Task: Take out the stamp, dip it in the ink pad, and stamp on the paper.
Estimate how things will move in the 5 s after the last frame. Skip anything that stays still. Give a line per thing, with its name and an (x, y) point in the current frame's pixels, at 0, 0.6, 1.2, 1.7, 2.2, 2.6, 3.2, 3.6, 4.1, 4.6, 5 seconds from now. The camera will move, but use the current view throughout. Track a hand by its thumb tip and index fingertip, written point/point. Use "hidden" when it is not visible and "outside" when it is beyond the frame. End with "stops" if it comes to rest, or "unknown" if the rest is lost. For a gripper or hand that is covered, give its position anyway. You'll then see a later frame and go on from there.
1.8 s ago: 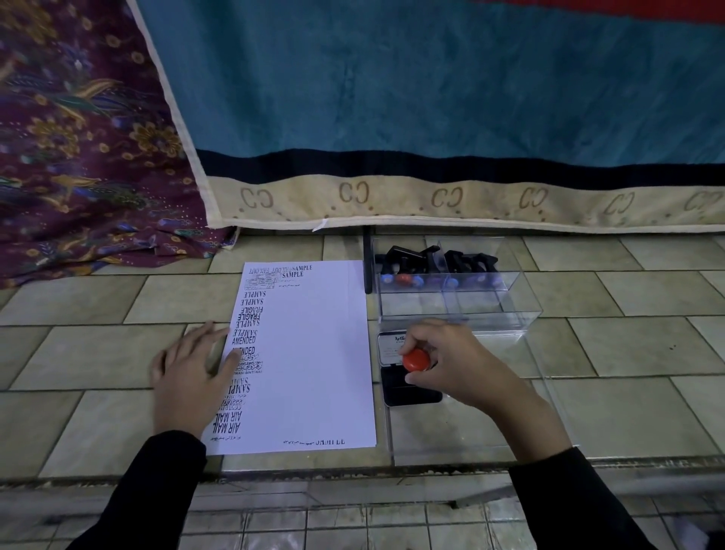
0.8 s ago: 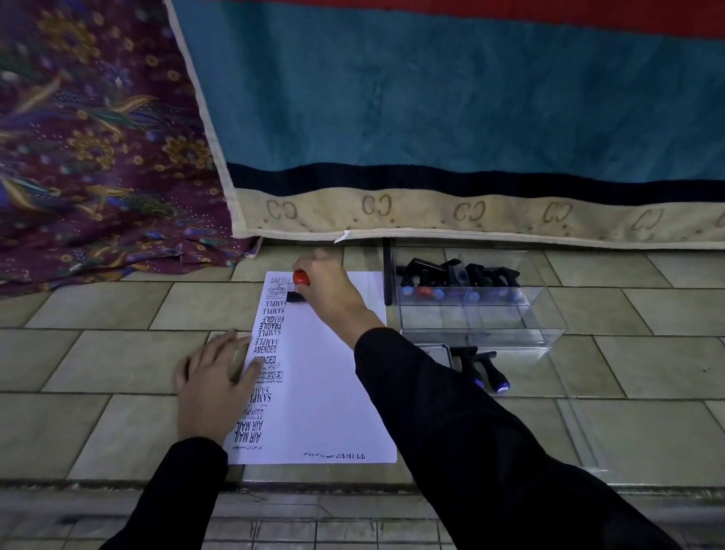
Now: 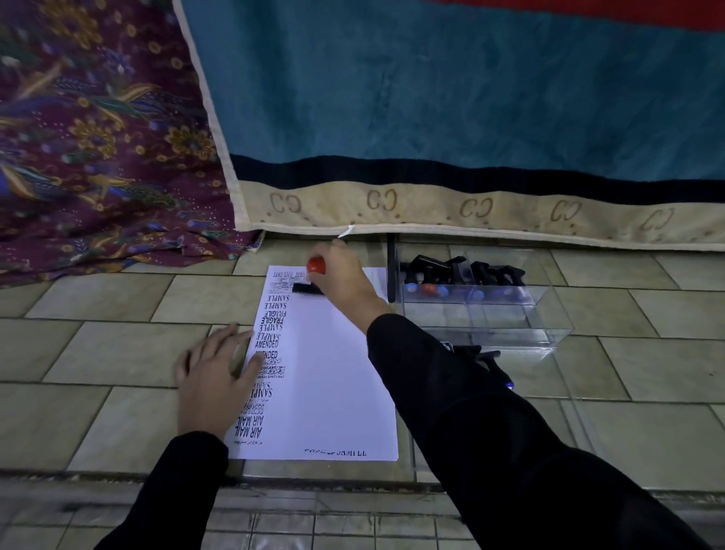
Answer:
red-topped stamp with narrow base: (312, 276) (409, 309) (439, 374) (439, 374) (441, 380) (437, 373) (308, 285) (303, 287) (302, 289) (317, 259) (500, 293)
right hand: (314, 273)/(313, 262) (408, 300)/(409, 277) (429, 380)/(427, 359) (427, 378)/(429, 360) (427, 392)/(429, 371) (422, 382)/(423, 359) (307, 283)/(310, 272) (304, 283)/(307, 275) (306, 286)/(305, 278) (312, 259)/(317, 247) (491, 310)/(508, 297)

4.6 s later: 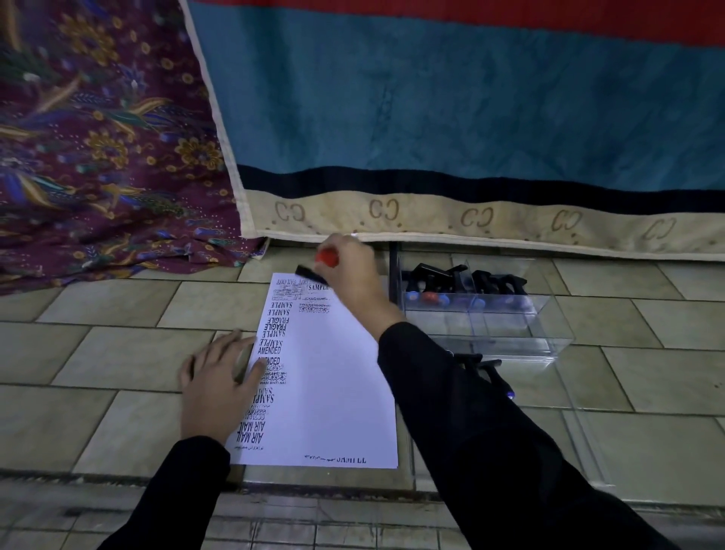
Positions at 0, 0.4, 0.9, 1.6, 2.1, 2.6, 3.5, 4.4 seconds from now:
red-topped stamp with narrow base: (319, 266) (498, 301) (533, 379) hidden hidden hidden (531, 385) (531, 385)
red-topped stamp with wide base: (432, 282) (432, 282) (432, 282) (432, 282) (427, 281) (431, 256) (440, 383) (422, 364)
right hand: (314, 267)/(319, 255) (491, 318)/(507, 305) (535, 414)/(539, 401) (435, 284)/(439, 281) (427, 285)/(436, 282) (430, 262)/(437, 263) (434, 389)/(428, 366) (417, 368)/(413, 350)

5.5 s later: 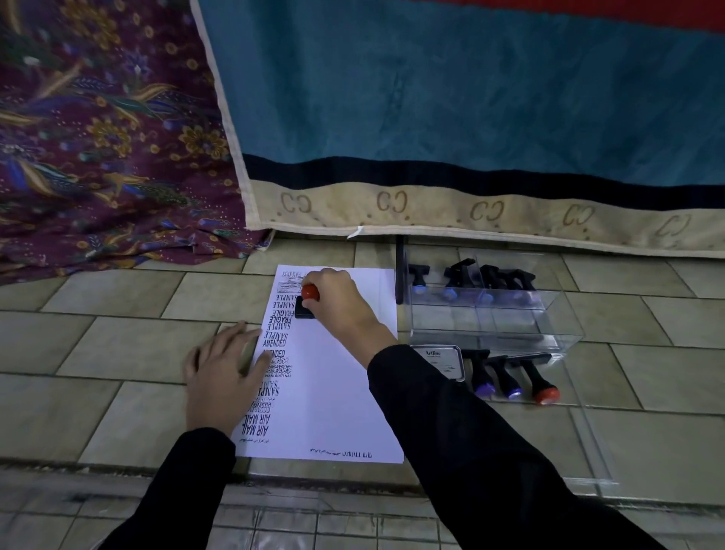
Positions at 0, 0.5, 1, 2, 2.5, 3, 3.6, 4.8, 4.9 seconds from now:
red-topped stamp with wide base: (308, 301) (367, 251) (436, 368) (440, 390) (441, 385) (436, 379) (308, 310) stops
right hand: (308, 297)/(305, 286) (364, 246)/(368, 231) (431, 370)/(428, 350) (431, 397)/(426, 374) (431, 390)/(424, 367) (427, 388)/(424, 361) (313, 300)/(307, 291) (314, 307)/(309, 302) (320, 302)/(311, 300)

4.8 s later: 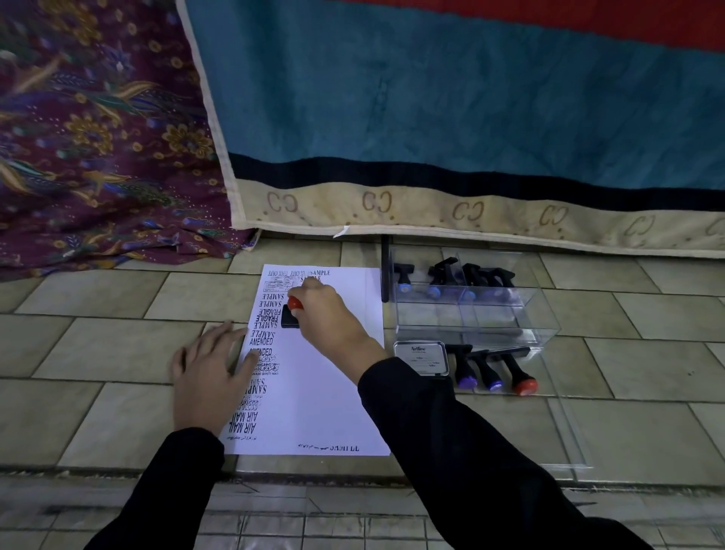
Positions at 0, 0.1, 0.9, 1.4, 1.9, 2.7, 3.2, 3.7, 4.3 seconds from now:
red-topped stamp with wide base: (292, 312) (292, 308) (295, 304) (526, 310) (545, 368) stops
small blue-topped stamp: (403, 276) (403, 276) (403, 276) (403, 276) (403, 276) (403, 276) (407, 266) (425, 289) (435, 370)
right hand: (301, 305)/(296, 300) (306, 300)/(298, 298) (305, 294)/(299, 281) (523, 325)/(533, 315) (538, 393)/(541, 379) (413, 271)/(420, 277) (401, 270)/(414, 279) (430, 293)/(429, 274) (427, 375)/(427, 358)

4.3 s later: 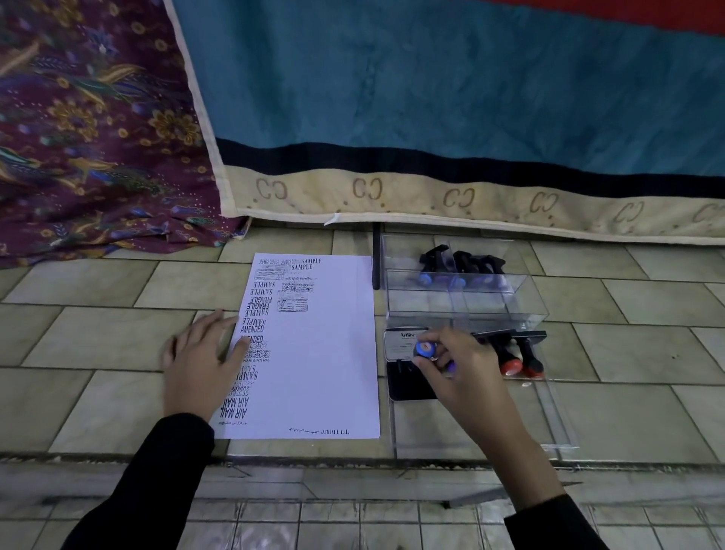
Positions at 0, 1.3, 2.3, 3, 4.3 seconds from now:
small blue-topped stamp: (423, 354) (277, 300) (348, 275) (415, 363) (282, 306)
right hand: (415, 359)/(416, 343) (280, 294)/(281, 288) (353, 269)/(354, 258) (412, 363)/(410, 353) (284, 298)/(284, 289)

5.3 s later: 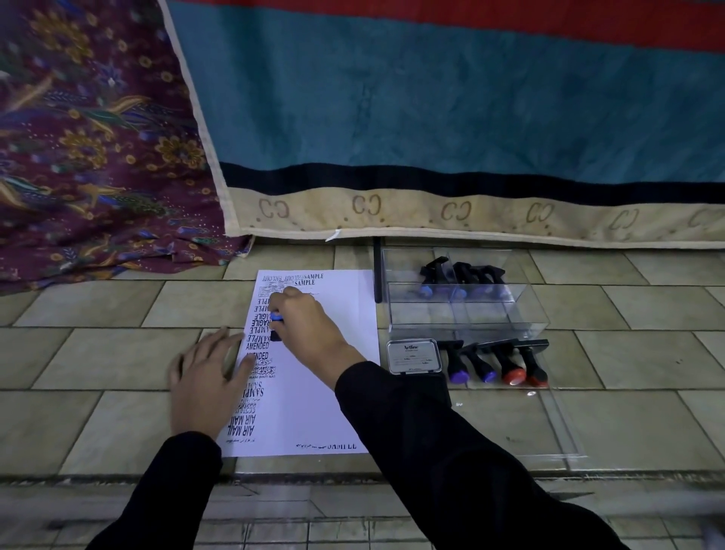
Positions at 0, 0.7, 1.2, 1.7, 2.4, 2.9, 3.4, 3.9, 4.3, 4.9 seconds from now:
small blue-topped stamp: (276, 324) (458, 319) (484, 346) (482, 351) hidden hidden hidden hidden (484, 353) (484, 353)
purple-topped stamp: (442, 270) (442, 270) (442, 270) (442, 270) (437, 268) (434, 254) (413, 340) (420, 366) (415, 372) (290, 326)
right hand: (282, 318)/(281, 315) (463, 334)/(468, 332) (478, 360)/(493, 361) (479, 342)/(488, 340) (438, 271)/(442, 263) (429, 260)/(443, 248) (412, 344)/(403, 325) (408, 376)/(414, 359) (407, 379)/(411, 363) (293, 320)/(289, 308)

